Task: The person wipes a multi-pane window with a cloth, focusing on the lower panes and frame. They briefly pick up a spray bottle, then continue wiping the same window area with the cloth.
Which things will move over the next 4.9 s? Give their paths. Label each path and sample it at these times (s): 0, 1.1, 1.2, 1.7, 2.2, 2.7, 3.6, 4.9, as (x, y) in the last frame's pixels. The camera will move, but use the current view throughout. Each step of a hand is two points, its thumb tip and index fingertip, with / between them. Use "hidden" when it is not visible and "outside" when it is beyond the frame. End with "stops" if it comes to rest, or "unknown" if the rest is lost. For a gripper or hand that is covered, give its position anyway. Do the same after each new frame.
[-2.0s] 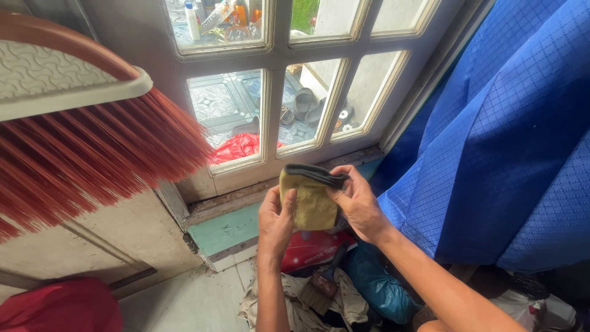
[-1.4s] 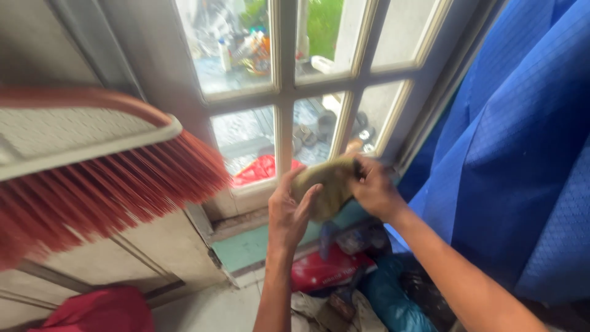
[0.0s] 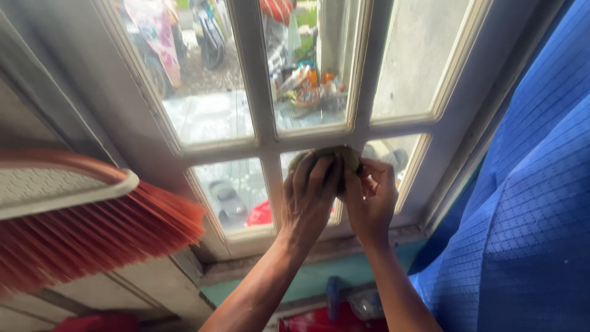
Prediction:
olive-yellow cloth with dark trim: (326, 164) (343, 166) (343, 167) (321, 217) (290, 236) (310, 256) (309, 224) (320, 207)
left hand: (328, 181)/(339, 163) (341, 177)/(344, 151) (346, 176)/(343, 152) (328, 224)/(333, 210) (308, 242)/(301, 221) (313, 284)/(305, 241) (294, 223)/(300, 205) (252, 217)/(258, 197)
right hand: (351, 169)/(362, 162) (380, 174)/(384, 165) (375, 170)/(377, 162) (341, 218)/(351, 214) (312, 245)/(319, 228) (320, 252)/(320, 242) (311, 224)/(319, 207) (326, 204)/(338, 197)

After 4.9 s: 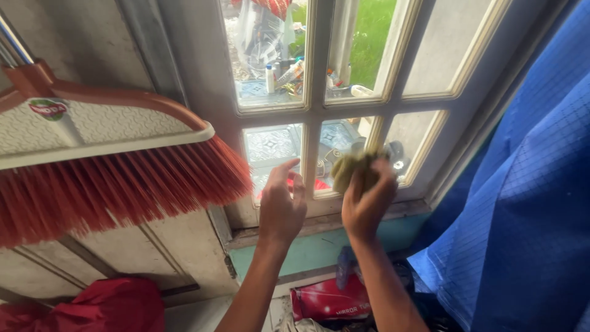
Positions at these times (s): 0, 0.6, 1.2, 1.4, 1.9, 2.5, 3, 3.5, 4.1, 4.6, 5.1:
olive-yellow cloth with dark trim: (356, 172) (363, 138) (334, 162) (330, 183) (335, 146) (338, 143) (351, 145) (346, 143) (336, 196) (336, 158) (334, 141)
left hand: (296, 178)/(300, 161) (301, 171)/(301, 155) (302, 164)/(302, 146) (297, 163)/(298, 147) (299, 155)/(298, 138) (301, 154)/(298, 134) (292, 150)/(292, 129) (293, 153)/(293, 135) (293, 156)/(295, 139) (296, 157)/(300, 144) (296, 155)/(300, 142)
right hand: (362, 169)/(373, 162) (358, 140)/(361, 131) (331, 167)/(333, 159) (329, 187)/(330, 177) (335, 150)/(334, 142) (333, 136)/(333, 129) (362, 145)/(368, 131) (357, 140)/(361, 127) (352, 192)/(350, 183) (325, 162)/(327, 151) (332, 133)/(337, 123)

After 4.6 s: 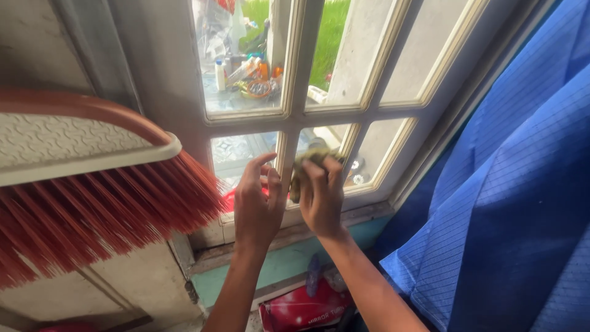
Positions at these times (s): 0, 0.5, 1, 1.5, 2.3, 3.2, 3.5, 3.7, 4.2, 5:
olive-yellow cloth with dark trim: (313, 169) (314, 152) (303, 213) (332, 200) (314, 153) (324, 152) (310, 167) (304, 203) (320, 208) (340, 153)
left hand: (272, 171)/(275, 155) (275, 169)/(277, 153) (271, 173)/(275, 159) (267, 178)/(269, 162) (265, 171)/(267, 153) (263, 171)/(267, 154) (269, 171)/(272, 155) (268, 175)/(272, 159) (270, 179)/(271, 163) (273, 184)/(273, 167)
right hand: (301, 173)/(303, 162) (311, 144)/(317, 133) (298, 214)/(293, 207) (333, 196)/(332, 203) (304, 152)/(306, 143) (317, 147)/(325, 140) (301, 169)/(304, 166) (298, 204)/(299, 204) (325, 210)/(323, 212) (337, 156)/(334, 151)

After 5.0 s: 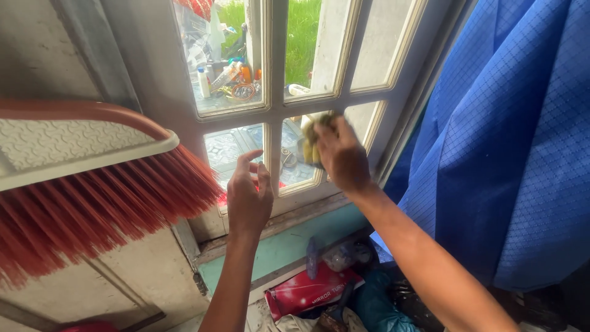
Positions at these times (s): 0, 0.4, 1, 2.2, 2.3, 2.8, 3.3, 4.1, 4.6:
olive-yellow cloth with dark trim: (319, 136) (298, 156) (292, 166) (301, 189) (307, 177) (312, 132) (312, 136) (298, 179) (304, 191)
left hand: (261, 166)/(260, 152) (266, 163)/(265, 151) (269, 164)/(270, 150) (262, 162)/(265, 149) (260, 161)/(263, 148) (251, 157)/(254, 144) (264, 162)/(269, 149) (273, 174)/(277, 164) (278, 188)/(280, 181)
right hand: (316, 139)/(314, 135) (292, 163)/(289, 152) (288, 166)/(288, 161) (308, 181)/(311, 174) (316, 164)/(318, 157) (314, 134)/(317, 124) (321, 118)/(329, 115) (283, 175)/(284, 173) (301, 194)/(299, 198)

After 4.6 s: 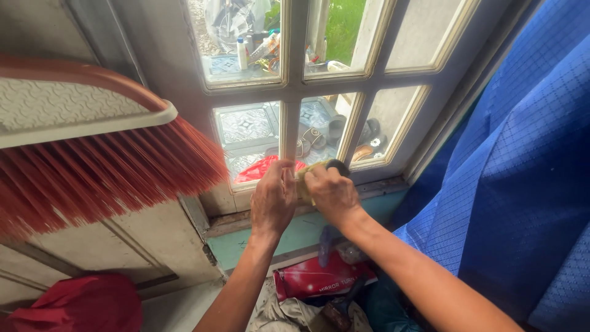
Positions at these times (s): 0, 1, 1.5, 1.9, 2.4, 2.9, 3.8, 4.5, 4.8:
olive-yellow cloth with dark trim: (318, 178) (328, 192) (351, 145) (359, 131) (366, 125) (371, 131) (319, 204) (342, 118) (337, 115)
left hand: (288, 172)/(293, 165) (305, 179)/(316, 168) (335, 142)/(341, 127) (362, 130)/(358, 105) (374, 120)/(368, 99) (367, 110)/(365, 102) (308, 188)/(308, 194) (325, 123)/(328, 125) (313, 136)/(325, 126)
right hand: (316, 180)/(314, 185) (352, 179)/(362, 153) (365, 141)/(356, 155) (365, 128)/(358, 144) (380, 131)/(369, 142) (379, 131)/(373, 142) (317, 194)/(319, 204) (354, 114)/(369, 100) (336, 129)/(334, 114)

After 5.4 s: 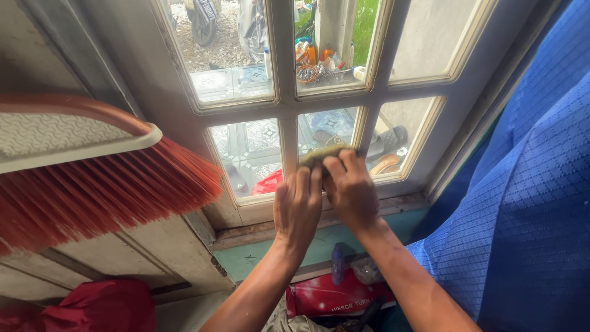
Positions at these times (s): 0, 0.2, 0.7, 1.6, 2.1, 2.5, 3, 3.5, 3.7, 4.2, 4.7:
olive-yellow cloth with dark trim: (324, 160) (322, 190) (323, 133) (321, 180) (325, 198) (324, 208) (324, 169) (328, 134) (324, 161) (322, 156) (326, 139)
left hand: (310, 177)/(316, 167) (314, 207)/(318, 211) (298, 156)/(309, 141) (302, 192)/(310, 182) (307, 207)/(314, 193) (308, 218)/(312, 210) (305, 177)/(316, 164) (304, 145)/(318, 130) (306, 171)/(317, 158) (300, 172)/(311, 154) (298, 148)/(311, 137)
right hand: (324, 173)/(325, 164) (325, 204)/(325, 196) (328, 152)/(323, 134) (333, 183)/(327, 176) (334, 199)/(324, 191) (332, 202)/(334, 202) (335, 173)/(328, 160) (342, 141)/(335, 127) (336, 171)/(333, 156) (339, 159)/(331, 148) (345, 148)/(339, 134)

